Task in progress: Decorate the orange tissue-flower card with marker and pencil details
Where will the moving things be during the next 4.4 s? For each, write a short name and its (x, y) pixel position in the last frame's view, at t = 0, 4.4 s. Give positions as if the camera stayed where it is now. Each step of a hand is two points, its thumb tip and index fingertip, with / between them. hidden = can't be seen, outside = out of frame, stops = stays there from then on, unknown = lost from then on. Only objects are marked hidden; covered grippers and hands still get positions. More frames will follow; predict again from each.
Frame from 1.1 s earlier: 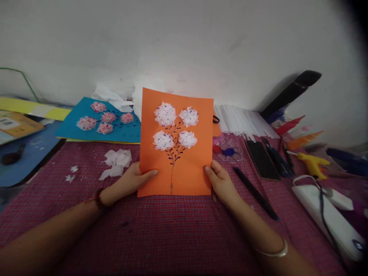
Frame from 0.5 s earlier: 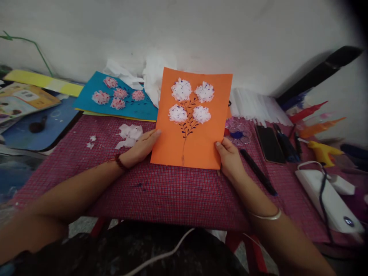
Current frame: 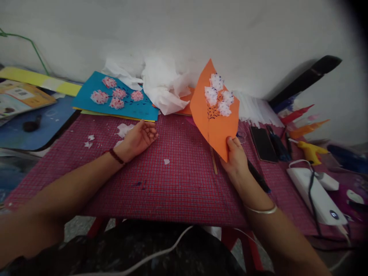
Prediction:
orange card with white tissue flowers: (216, 109) (129, 76)
stack of colored paper with orange top sheet: (185, 103) (197, 93)
left hand: (148, 118)/(154, 127) (134, 131)/(132, 115)
right hand: (227, 137)/(227, 137) (217, 97)/(210, 99)

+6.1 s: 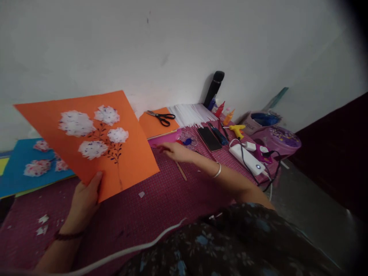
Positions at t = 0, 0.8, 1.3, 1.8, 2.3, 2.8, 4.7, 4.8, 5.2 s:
orange card with white tissue flowers: (109, 150) (150, 164) hidden hidden (128, 164) (134, 141) (154, 156) stops
right hand: (164, 152)/(155, 147) (185, 154)/(178, 153) (185, 154)/(179, 152) (191, 147)/(185, 146) (186, 153)/(181, 153) (173, 165)/(171, 165) (220, 119)/(225, 121) unknown

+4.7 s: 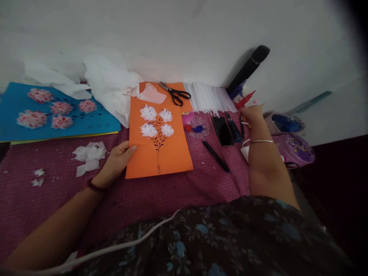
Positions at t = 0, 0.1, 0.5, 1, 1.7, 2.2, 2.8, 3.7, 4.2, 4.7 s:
red pencil: hidden hidden (217, 129) (211, 131) (200, 137) (205, 144) (186, 159) (191, 144) (190, 143) (191, 139)
left hand: (139, 147)/(141, 144) (139, 147)/(141, 145) (139, 149)/(140, 145) (133, 147)/(129, 135) (169, 165)/(173, 158) (185, 170)/(178, 156) (166, 153)/(163, 151) (183, 174)/(183, 164) (185, 181)/(189, 167) (185, 181)/(189, 167)

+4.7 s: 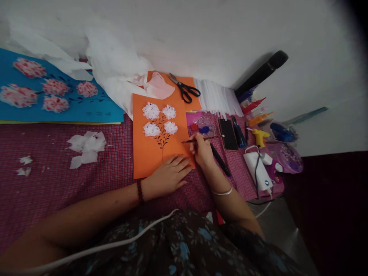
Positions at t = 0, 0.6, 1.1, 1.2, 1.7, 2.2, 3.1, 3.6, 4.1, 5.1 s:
red pencil: (200, 140) (205, 142) (203, 145) (201, 145) (198, 144) (204, 143) (204, 144) (203, 143) (198, 147) (201, 144)
right hand: (196, 131)/(191, 140) (205, 130)/(204, 140) (192, 140)/(189, 142) (190, 142)/(188, 142) (188, 142)/(184, 143) (194, 137)/(190, 140) (198, 141)/(196, 143) (195, 137)/(191, 142) (189, 143)/(186, 143) (195, 142)/(194, 143)

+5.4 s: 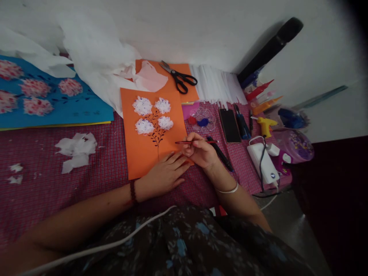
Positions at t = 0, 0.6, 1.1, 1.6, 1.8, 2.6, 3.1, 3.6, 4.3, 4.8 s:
red pencil: (196, 142) (198, 141) (195, 143) (196, 144) (200, 141) (198, 139) (191, 145) (197, 147) (182, 149) (173, 148)
left hand: (185, 180)/(191, 165) (185, 180)/(191, 165) (185, 180)/(191, 165) (186, 180)/(191, 165) (186, 180)/(191, 165) (185, 178)/(190, 168) (178, 154)/(176, 158) (175, 149)/(174, 156) (179, 152)/(176, 161) (156, 127)/(158, 132)
right hand: (192, 139)/(190, 142) (187, 135)/(185, 138) (184, 139)/(181, 140) (185, 140)/(182, 142) (189, 136)/(186, 138) (194, 130)/(188, 139) (194, 128)/(187, 144) (189, 142)/(185, 144) (189, 139)/(183, 145) (177, 161)/(170, 153)

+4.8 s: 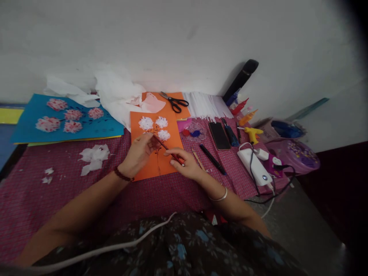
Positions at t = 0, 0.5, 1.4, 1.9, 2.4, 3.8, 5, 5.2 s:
red pencil: (168, 150) (166, 142) (172, 150) (162, 160) (159, 153) (149, 197) (153, 199) (154, 201)
blue and black utility knife: (231, 134) (231, 134) (231, 134) (230, 134) (240, 120) (160, 205) (162, 208) (162, 211)
left hand: (155, 134)/(156, 139) (165, 144)/(167, 147) (171, 155)/(173, 152) (168, 149)/(174, 144) (167, 148)/(171, 149) (147, 204)/(154, 202) (149, 207)/(156, 213) (152, 214)/(160, 203)
right hand: (171, 160)/(165, 154) (179, 151)/(173, 149) (183, 143)/(178, 143) (231, 131)/(232, 131) (235, 122)/(237, 118) (158, 216)/(164, 210) (160, 219)/(166, 214) (160, 220)/(164, 213)

